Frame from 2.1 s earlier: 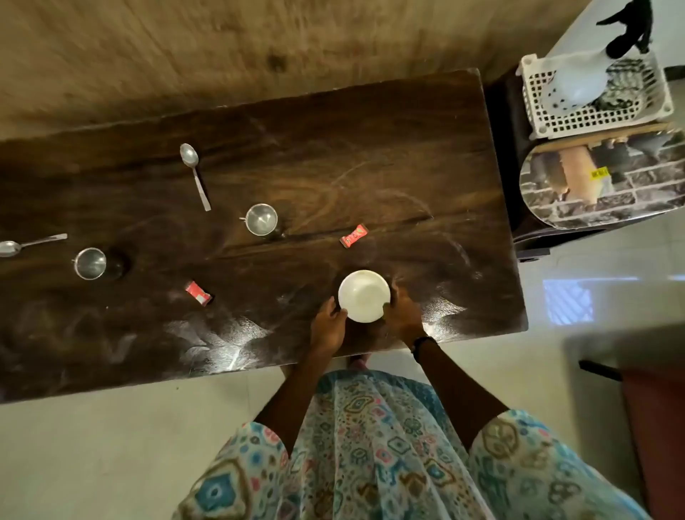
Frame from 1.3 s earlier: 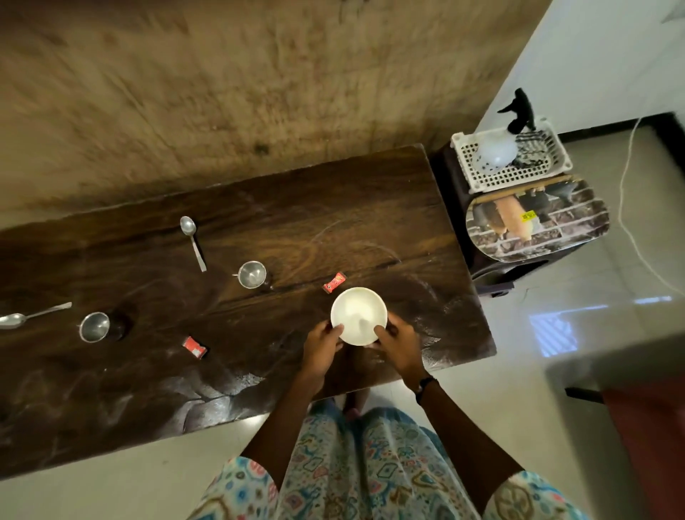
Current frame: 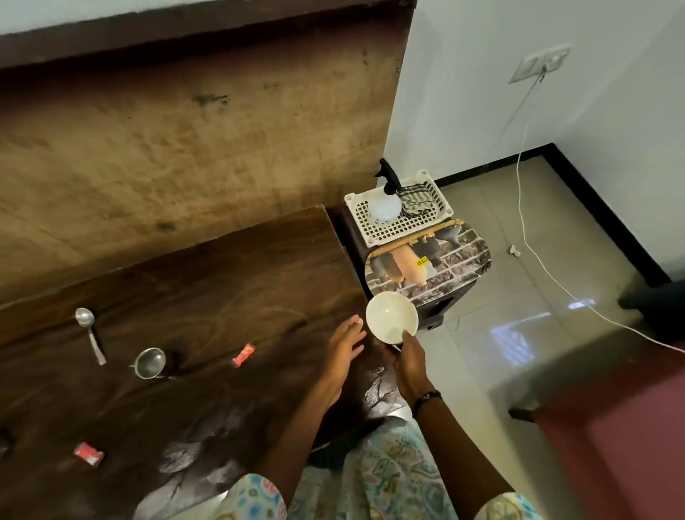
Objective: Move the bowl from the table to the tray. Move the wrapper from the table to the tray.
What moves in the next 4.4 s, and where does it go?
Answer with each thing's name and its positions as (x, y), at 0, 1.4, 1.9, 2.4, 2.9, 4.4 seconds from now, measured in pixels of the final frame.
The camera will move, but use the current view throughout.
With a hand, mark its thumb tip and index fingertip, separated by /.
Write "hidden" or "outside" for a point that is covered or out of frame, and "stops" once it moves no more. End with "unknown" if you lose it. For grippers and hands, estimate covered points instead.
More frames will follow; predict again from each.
white bowl: (392, 317) (389, 262) stops
red candy wrapper: (244, 355) (244, 355) (244, 355) (244, 355) hidden (157, 404)
red candy wrapper: (89, 455) (89, 455) (89, 455) (89, 455) (89, 455) (126, 414)
left hand: (361, 323)/(361, 317) (372, 283)/(368, 279) (276, 370)/(278, 360) (185, 426)/(195, 417) (139, 443)/(150, 437) (145, 421)/(142, 416)
right hand: (402, 332)/(398, 325) (393, 296)/(385, 293) (320, 361)/(315, 358) (250, 400)/(248, 384) (231, 395)/(228, 388) (165, 418)/(161, 405)

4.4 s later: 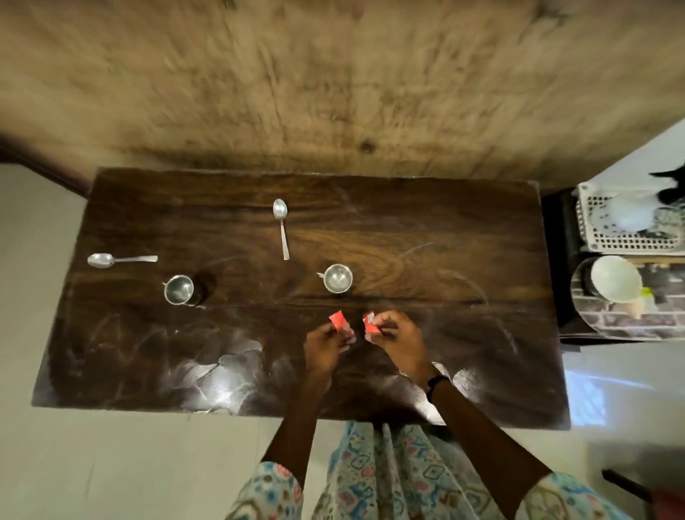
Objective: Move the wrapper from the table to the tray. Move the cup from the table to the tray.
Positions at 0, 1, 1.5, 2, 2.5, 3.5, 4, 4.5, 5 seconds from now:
red candy wrapper: (371, 326) (461, 327) (594, 321) outside (666, 284) (648, 278) stops
red candy wrapper: (339, 322) (446, 316) (580, 310) outside (648, 282) (641, 285) stops
left hand: (347, 334)/(351, 329) (458, 327)/(466, 314) (595, 325)/(604, 319) outside (658, 290)/(650, 290) (607, 300)/(615, 295) (420, 339)/(423, 330) (341, 373)/(342, 361) (304, 326)/(301, 322)
right hand: (369, 340)/(374, 328) (481, 331)/(475, 324) (607, 324)/(603, 313) outside (678, 287)/(678, 281) (619, 306)/(610, 298) (469, 334)/(461, 326) (394, 343)/(384, 339) (354, 305)/(351, 299)

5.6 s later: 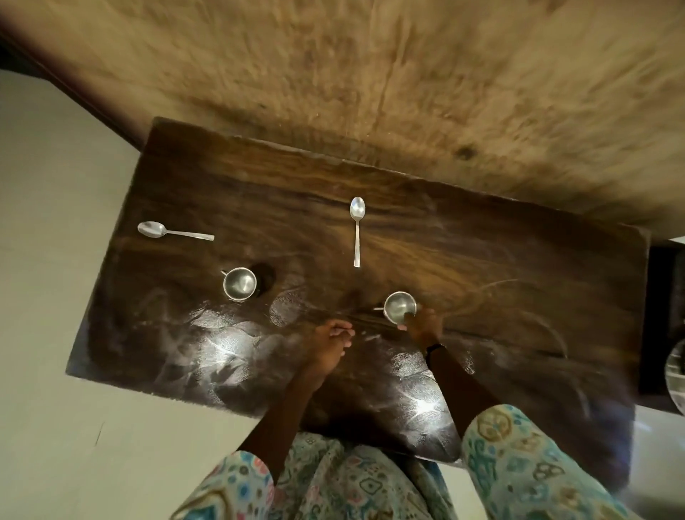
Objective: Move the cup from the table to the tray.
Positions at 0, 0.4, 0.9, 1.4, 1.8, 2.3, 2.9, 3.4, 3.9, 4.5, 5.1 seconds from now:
small steel cup: (400, 308) (323, 310) (233, 331) (228, 328) (259, 332) (351, 355) (630, 476) outside outside outside outside
small steel cup: (240, 284) (240, 284) (239, 283) (272, 291) (310, 338) (392, 352) (669, 483) outside outside outside outside
left hand: (350, 335)/(351, 330) (314, 322)/(311, 327) (238, 348)/(240, 353) (233, 345)/(236, 347) (261, 344)/(264, 352) (349, 368)/(355, 377) (621, 500)/(628, 518) outside outside outside outside
right hand: (406, 312)/(410, 315) (336, 307)/(332, 299) (256, 293)/(233, 278) (275, 289)/(269, 279) (312, 347)/(306, 359) (396, 375)/(386, 386) outside outside outside outside outside

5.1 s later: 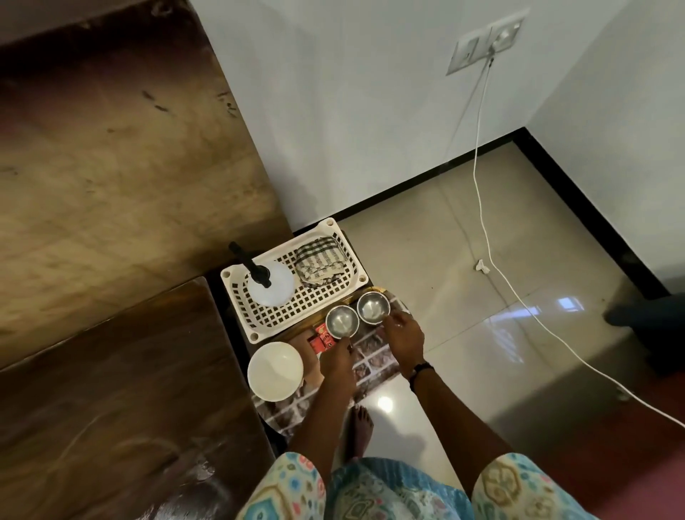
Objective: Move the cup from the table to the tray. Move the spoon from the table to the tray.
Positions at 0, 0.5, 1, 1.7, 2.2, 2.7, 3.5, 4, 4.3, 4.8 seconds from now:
left hand: (356, 337)/(359, 343) (305, 393)/(310, 396) outside outside outside outside outside outside outside outside
right hand: (385, 314)/(384, 315) (335, 372)/(331, 373) outside outside outside outside outside outside outside outside

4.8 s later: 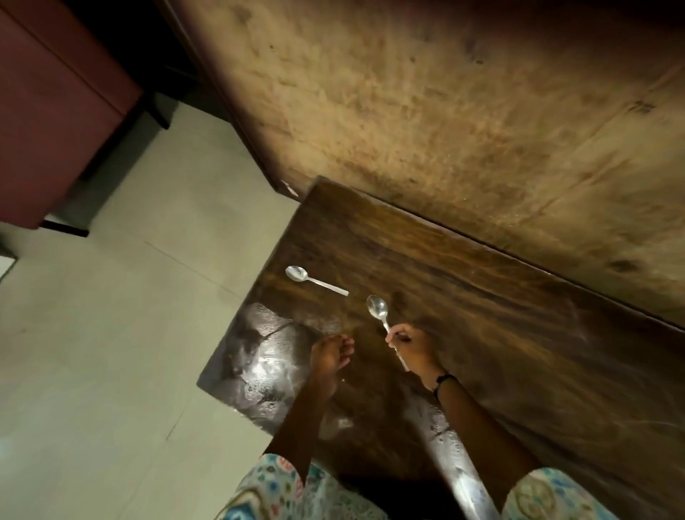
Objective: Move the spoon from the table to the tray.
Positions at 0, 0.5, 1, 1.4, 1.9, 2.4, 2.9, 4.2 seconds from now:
steel spoon: (387, 329) (337, 315) (342, 304) (362, 303) (505, 468) outside outside outside
steel spoon: (315, 281) (315, 281) (320, 289) (355, 318) (494, 454) outside outside outside
left hand: (341, 338)/(351, 338) (288, 280)/(276, 280) (296, 272)/(298, 274) (338, 280)/(343, 283) (491, 397)/(508, 412) outside outside outside
right hand: (393, 343)/(389, 342) (344, 328)/(335, 324) (347, 316)/(339, 309) (369, 325)/(359, 318) (518, 486)/(513, 463) outside outside outside

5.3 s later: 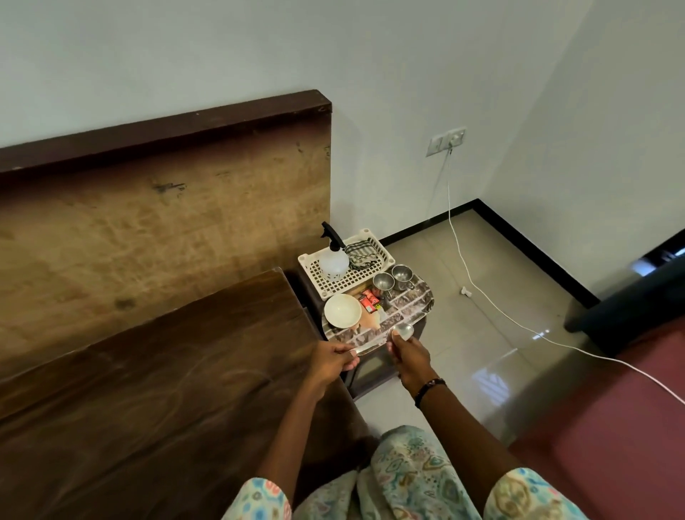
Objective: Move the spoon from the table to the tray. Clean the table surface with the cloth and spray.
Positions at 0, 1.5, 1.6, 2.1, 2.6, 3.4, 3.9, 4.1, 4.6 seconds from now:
steel spoon: (379, 341) (383, 320) stops
steel spoon: (379, 341) (383, 320) stops
white spray bottle with black trigger: (334, 258) (334, 258) (334, 258) (334, 258) (334, 258) (334, 258) (335, 254) (333, 252) (308, 255)
checkered cloth: (362, 254) (362, 254) (362, 254) (362, 254) (362, 254) (362, 254) (356, 262) (356, 258) (338, 242)
left hand: (351, 356)/(353, 352) (365, 325)/(362, 328) (357, 328)/(356, 332) (280, 365)/(283, 365) (257, 365)/(263, 365) (347, 257)/(315, 241) (343, 242)/(324, 239) (339, 235)/(323, 240) (312, 234)/(297, 229)
right hand: (392, 334)/(391, 334) (411, 315)/(413, 306) (407, 314)/(409, 304) (335, 330)/(336, 316) (319, 323)/(319, 308) (369, 247)/(364, 239) (357, 247)/(355, 244) (356, 255)/(355, 248) (337, 238)/(338, 231)

